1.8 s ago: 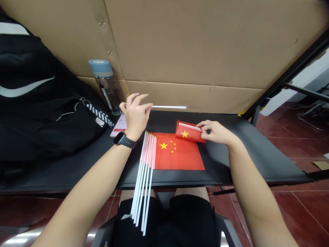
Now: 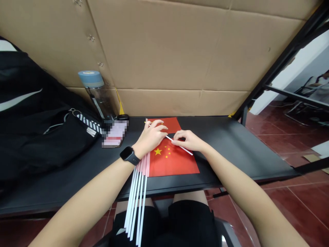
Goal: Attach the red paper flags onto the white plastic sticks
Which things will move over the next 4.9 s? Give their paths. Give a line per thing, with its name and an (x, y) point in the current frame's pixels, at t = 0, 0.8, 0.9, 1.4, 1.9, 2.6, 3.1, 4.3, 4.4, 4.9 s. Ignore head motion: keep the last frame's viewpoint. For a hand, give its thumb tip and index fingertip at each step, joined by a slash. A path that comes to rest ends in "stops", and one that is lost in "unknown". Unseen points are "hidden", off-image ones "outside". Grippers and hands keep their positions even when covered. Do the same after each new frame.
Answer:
white plastic stick: (177, 143) (201, 127) (201, 124) (209, 134) (208, 133) (204, 134) (200, 129) stops
red paper flag: (172, 158) (172, 158) (172, 158) (172, 158) (172, 158) (172, 158) (172, 158) (182, 154) (182, 154) (179, 153)
white plastic stick: (144, 192) (144, 192) (144, 192) (144, 192) (144, 192) (144, 192) (144, 192) (190, 179) (197, 162) (186, 150)
left hand: (165, 135)/(167, 137) (155, 129)/(155, 128) (154, 129)/(154, 128) (154, 128)/(153, 125) (154, 128)/(154, 126) (150, 129)/(151, 127) (149, 147)/(150, 143) (160, 138)/(159, 140) (161, 135)/(160, 137) (156, 127)/(155, 129)
right hand: (172, 142)/(175, 145) (199, 130)/(201, 127) (198, 127)/(200, 122) (204, 128)/(205, 130) (205, 127)/(201, 126) (199, 126)/(199, 125) (179, 145)/(178, 135) (181, 140)/(180, 134) (179, 137)/(180, 138) (176, 146)/(183, 151)

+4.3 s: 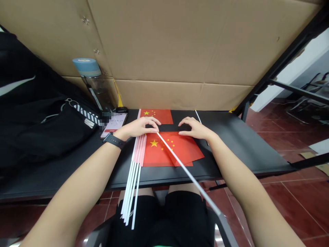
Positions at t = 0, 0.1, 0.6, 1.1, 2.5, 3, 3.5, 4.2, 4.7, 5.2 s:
red paper flag: (180, 148) (181, 148) (177, 146) (179, 140) (166, 149) (171, 151) stops
white plastic stick: (187, 171) (195, 155) (184, 142) (176, 128) (145, 115) (175, 149) (180, 153) (198, 136) (199, 131) (198, 128)
left hand: (159, 131)/(158, 133) (160, 128)/(159, 130) (155, 119)/(154, 122) (154, 114)/(156, 109) (127, 90)/(145, 91) (159, 111)/(178, 132) (166, 117)/(183, 136) (168, 123)/(176, 132) (168, 123)/(175, 135) (168, 123)/(174, 135)
right hand: (179, 134)/(179, 128) (178, 130)/(178, 131) (175, 139)/(181, 144) (179, 135)/(184, 141) (175, 140)/(175, 143) (180, 124)/(173, 116) (177, 126)/(171, 126) (193, 123)/(194, 114) (195, 119)/(199, 113) (194, 119)/(197, 114)

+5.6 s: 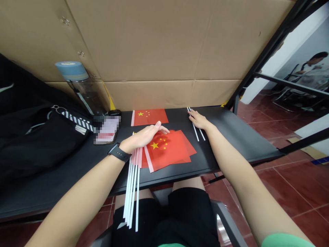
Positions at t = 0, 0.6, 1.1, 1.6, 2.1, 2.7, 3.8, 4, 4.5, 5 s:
red paper flag: (169, 150) (169, 150) (169, 150) (169, 150) (170, 149) (162, 144) (168, 126) (172, 127) (168, 119) (157, 115)
left hand: (162, 121)/(170, 135) (162, 122)/(169, 135) (163, 123)/(169, 136) (145, 137)/(146, 135) (147, 141)/(146, 140) (152, 121)/(152, 123) (156, 127)/(150, 108) (154, 126)/(153, 120) (152, 123)/(153, 111) (141, 118)/(143, 111)
right hand: (190, 117)/(187, 112) (189, 116)/(187, 112) (187, 116)/(186, 112) (188, 113)/(186, 110) (180, 122)/(178, 121) (178, 137)/(176, 133) (184, 114)/(187, 113) (184, 113)/(188, 111) (185, 113)/(181, 107) (175, 124)/(171, 117)

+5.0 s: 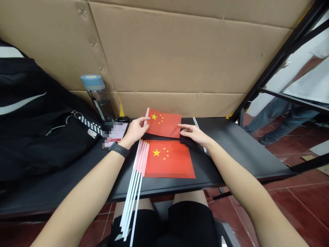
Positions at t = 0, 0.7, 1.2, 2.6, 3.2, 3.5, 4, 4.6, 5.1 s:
red paper flag: (163, 123) (157, 125) stops
red paper flag: (169, 160) (169, 160) (169, 160) (165, 158) (163, 157) (162, 155) (161, 153) (162, 156) (183, 166)
white plastic stick: (139, 191) (139, 191) (139, 191) (145, 187) (156, 190) (151, 187) (149, 181) (168, 162) (162, 139)
left hand: (148, 126)/(151, 119) (147, 131)/(145, 121) (148, 131)/(144, 129) (147, 143)/(145, 138) (152, 144)/(150, 146) (156, 143)/(160, 141) (154, 134)/(153, 138) (153, 125)/(153, 129) (133, 106)/(137, 111)
right hand: (181, 134)/(177, 127) (174, 137)/(171, 131) (172, 138)/(169, 132) (172, 152)/(176, 149) (173, 145)/(176, 145) (174, 143)/(176, 142) (177, 142)/(179, 141) (175, 157)/(177, 152) (191, 164)/(190, 158)

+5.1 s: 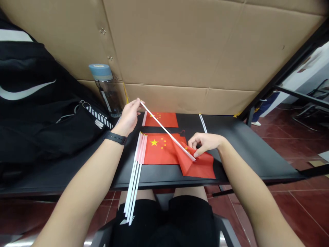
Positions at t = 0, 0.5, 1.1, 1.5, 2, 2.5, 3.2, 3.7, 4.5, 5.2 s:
red paper flag: (195, 160) (186, 146) (180, 175) (187, 153) (180, 152) (169, 143) (168, 143) (167, 133) (161, 117) (160, 120)
white plastic stick: (168, 132) (168, 134) (171, 140) (185, 122) (205, 125) (203, 132) (204, 132) (203, 122) stops
left hand: (140, 97)/(143, 103) (168, 122)/(170, 127) (178, 129)/(176, 140) (179, 141)/(168, 144) (167, 138)/(164, 141) (161, 131)/(156, 133) (160, 128)/(158, 131) (157, 110)/(154, 114) (144, 117)/(148, 115) (148, 125)/(148, 123)
right hand: (196, 160)/(195, 153) (185, 136)/(188, 132) (182, 130)/(173, 125) (190, 120)/(186, 115) (204, 120)/(202, 121) (201, 126)/(199, 125) (199, 123)/(198, 120) (186, 145)/(181, 142) (175, 113)/(173, 111) (168, 121)/(167, 118)

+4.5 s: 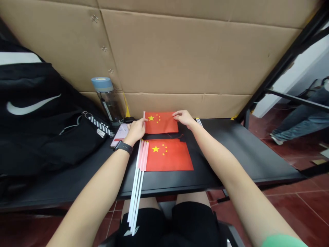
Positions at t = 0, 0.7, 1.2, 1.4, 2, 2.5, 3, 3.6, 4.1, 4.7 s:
red paper flag: (168, 155) (168, 155) (168, 155) (168, 155) (170, 157) (175, 150) (176, 150) (173, 152) stops
white plastic stick: (141, 185) (141, 185) (141, 185) (141, 185) (145, 186) (157, 170) (158, 161) (157, 168) (156, 160) (175, 133)
left hand: (144, 124)/(148, 122) (149, 131)/(148, 129) (149, 125)/(149, 122) (144, 139)/(145, 139) (143, 160)/(148, 154) (161, 144)/(163, 149) (174, 139)/(172, 147) (175, 141)/(172, 147) (172, 140)/(171, 146) (171, 138)/(169, 145)
right hand: (174, 119)/(172, 117) (167, 127)/(167, 124) (162, 134)/(162, 130) (158, 138)/(155, 135) (149, 143)/(149, 145) (174, 131)/(171, 131) (177, 130)/(175, 131) (176, 132)/(175, 134) (175, 131)/(174, 135) (195, 113)/(193, 114)

